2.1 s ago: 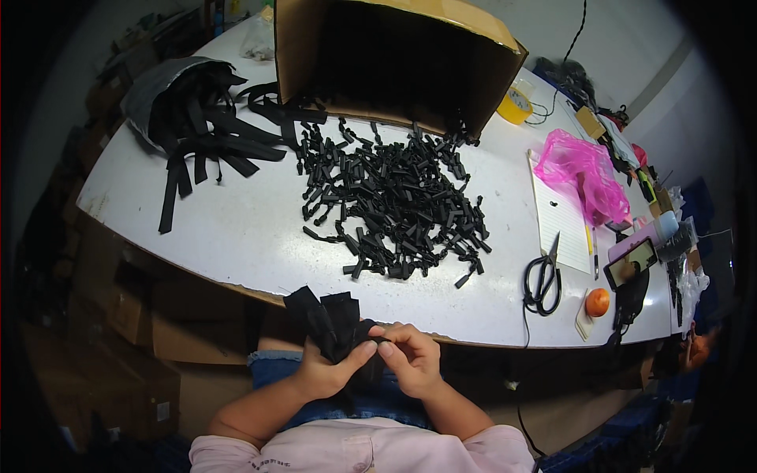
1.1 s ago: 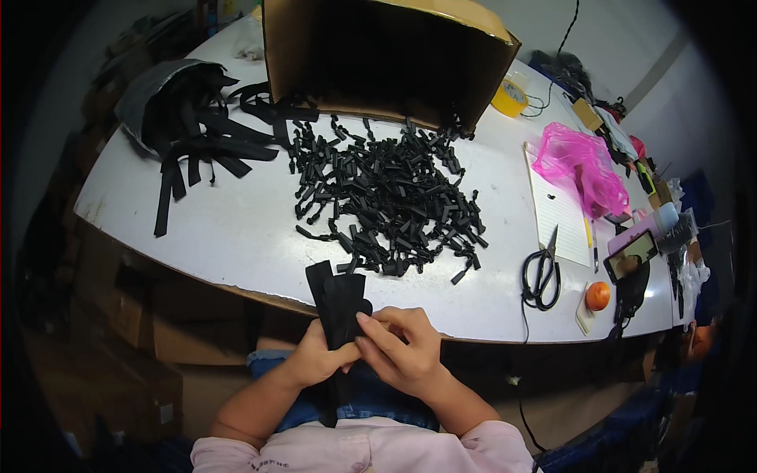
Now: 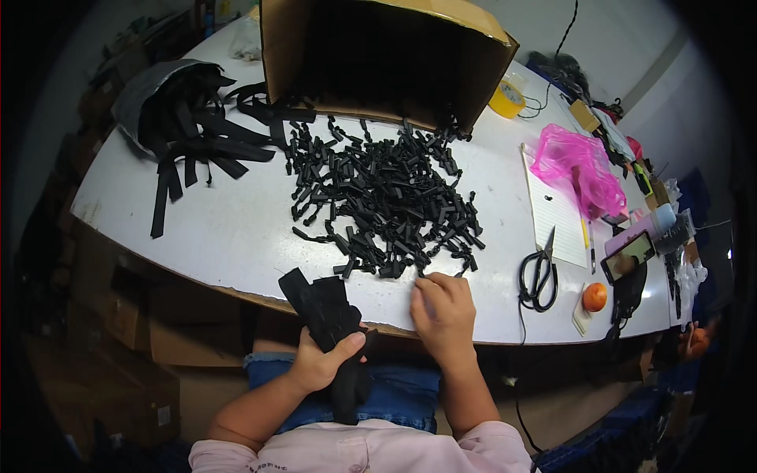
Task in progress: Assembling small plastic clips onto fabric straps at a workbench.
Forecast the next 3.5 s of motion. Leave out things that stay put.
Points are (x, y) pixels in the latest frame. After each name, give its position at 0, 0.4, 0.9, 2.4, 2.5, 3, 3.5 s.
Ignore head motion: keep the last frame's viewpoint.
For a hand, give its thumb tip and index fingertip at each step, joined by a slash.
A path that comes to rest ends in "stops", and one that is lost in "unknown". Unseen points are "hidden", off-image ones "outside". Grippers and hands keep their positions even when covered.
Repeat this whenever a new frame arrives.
bundle of black fabric straps: (332, 322) (336, 321) (340, 327) (332, 326) (332, 328) (346, 319) (347, 324)
small black plastic clip: (420, 272) (397, 287) (379, 311) hidden hidden hidden hidden
left hand: (359, 336)/(360, 324) (369, 334)/(365, 322) (370, 338)/(370, 328) (366, 342)/(362, 338) (366, 342)/(362, 338) (365, 341)/(370, 326) (366, 351)/(370, 332)
right hand: (420, 290)/(425, 279) (408, 309)/(408, 299) (383, 336)/(376, 326) (375, 346)/(379, 339) (373, 348)/(376, 344) (372, 345)/(365, 328) (361, 352)/(359, 342)

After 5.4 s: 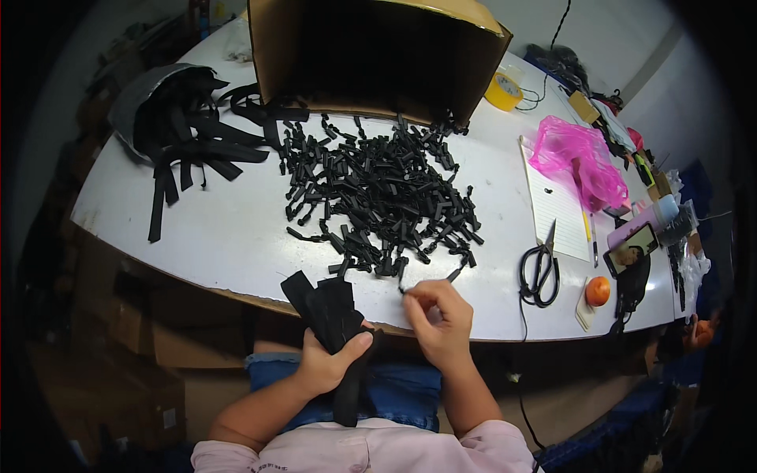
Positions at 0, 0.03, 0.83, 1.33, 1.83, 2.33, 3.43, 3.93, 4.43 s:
bundle of black fabric straps: (332, 323) (332, 323) (327, 331) (328, 329) (328, 331) (327, 326) (334, 334) (339, 319) (324, 340)
small black plastic clip: (402, 277) (393, 292) (372, 329) hidden hidden hidden hidden hidden hidden
left hand: (368, 335)/(368, 327) (369, 336)/(368, 327) (364, 339)/(363, 323) (364, 347)/(365, 334) (365, 345)/(365, 331) (362, 345)/(363, 339) (366, 354)/(363, 346) (362, 334)/(365, 335) (367, 361)/(364, 344)
right hand: (416, 294)/(416, 283) (408, 304)/(409, 294) (375, 339)/(379, 331) (375, 346)/(376, 345) (374, 344)/(373, 341) (370, 351)/(377, 346) (377, 358)/(382, 348) (370, 358)/(373, 344) (378, 358)/(381, 350)

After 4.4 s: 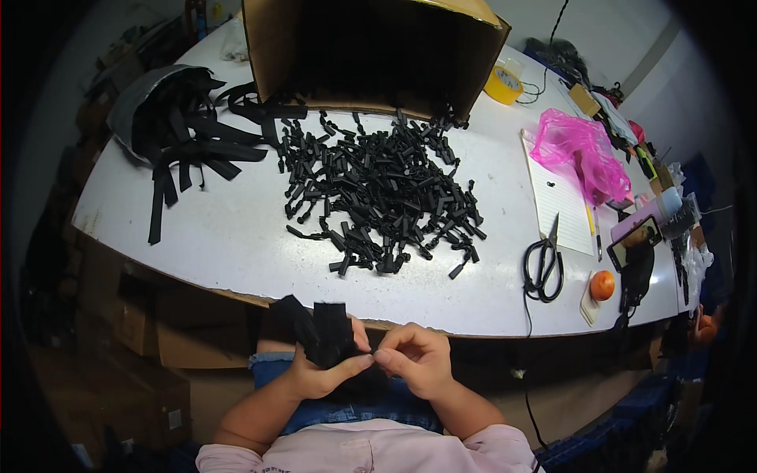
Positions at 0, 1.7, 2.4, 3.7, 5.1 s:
bundle of black fabric straps: (326, 338) (329, 324) (332, 326) (346, 318) (255, 320)
small black plastic clip: (425, 252) (373, 317) (379, 320) hidden hidden
left hand: (370, 359)/(367, 342) (368, 336)/(367, 322) (369, 343)/(370, 332) (368, 337)/(370, 331) (249, 298)/(261, 293)
right hand: (381, 356)/(384, 348) (382, 341)/(379, 327) (380, 345)/(380, 343) (374, 346)/(378, 321) (401, 290)/(426, 241)

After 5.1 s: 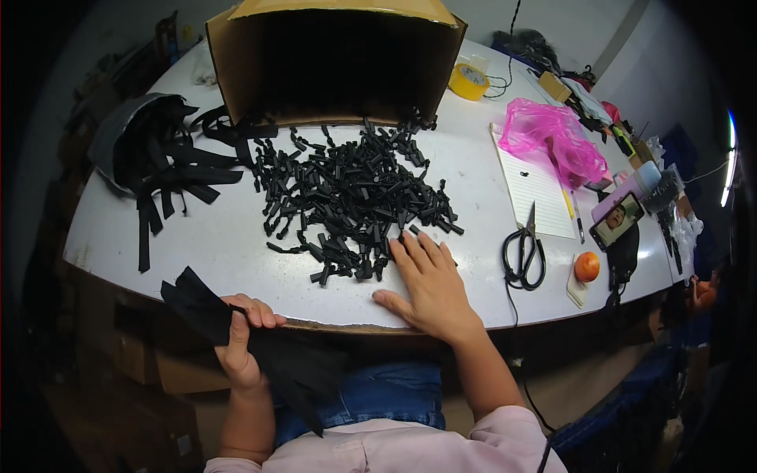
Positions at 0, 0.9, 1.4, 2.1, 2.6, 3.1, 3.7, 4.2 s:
bundle of black fabric straps: (242, 335) (340, 381) (318, 329) (317, 333) (318, 335) (318, 336) (320, 339) (331, 324)
small black plastic clip: hidden (423, 261) (393, 275) (357, 330) hidden hidden hidden hidden
left hand: (235, 314)/(245, 309) (363, 359)/(362, 353) (355, 340)/(353, 331) (357, 344)/(353, 330) (356, 349)/(355, 336) (356, 346)/(357, 332) (358, 348)/(353, 342) (352, 343)/(355, 333)
right hand: (380, 294)/(400, 243) (368, 350)/(365, 354) (397, 283)/(396, 277) (370, 343)/(367, 333) (370, 346)/(370, 344) (364, 345)/(363, 341) (364, 351)/(368, 342) (356, 356)/(350, 331)

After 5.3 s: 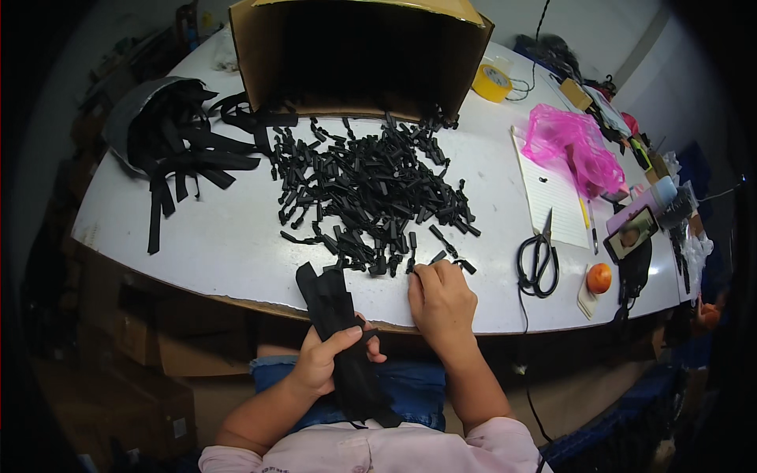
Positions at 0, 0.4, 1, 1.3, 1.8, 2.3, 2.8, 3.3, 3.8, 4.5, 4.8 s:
bundle of black fabric straps: (338, 325) (339, 326) (338, 328) (326, 329) (313, 319) (306, 319) (295, 322) (288, 325) (286, 325) (313, 318) (303, 314)
small black plastic clip: (432, 260) (377, 326) (373, 320) (366, 322) (355, 312) (350, 313) (349, 304) (338, 305) (339, 305) (355, 309) (347, 305)
left hand: (357, 329)/(364, 322) (370, 340)/(371, 330) (367, 339)/(369, 328) (361, 338)/(358, 326) (348, 329)/(347, 312) (341, 328)/(337, 309) (333, 325)/(327, 305) (323, 327)/(318, 308) (323, 329)/(320, 309) (346, 326)/(344, 308) (339, 321)/(335, 303)
right hand: (420, 278)/(420, 269) (394, 336)/(388, 324) (386, 337)/(376, 326) (379, 337)/(367, 325) (531, 432)/(474, 347) unknown

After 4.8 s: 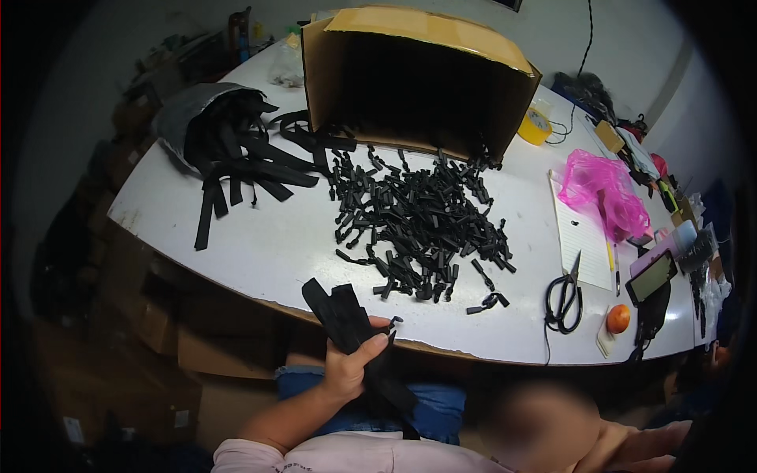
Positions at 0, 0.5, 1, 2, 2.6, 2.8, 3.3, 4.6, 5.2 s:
bundle of black fabric straps: (349, 329) (349, 337) (357, 340) (362, 335) (366, 345) (363, 348) (373, 348) (343, 328) (346, 334)
small black plastic clip: (394, 324) (391, 319) (402, 342) (400, 346) hidden hidden hidden hidden hidden
left hand: (382, 339)/(380, 322) (385, 340)/(382, 326) (394, 351)/(394, 335) (394, 351)/(398, 339) (401, 362)/(400, 347) (399, 364)/(395, 353) (403, 361)/(403, 353) (358, 314)/(365, 319) (374, 337)/(382, 328)

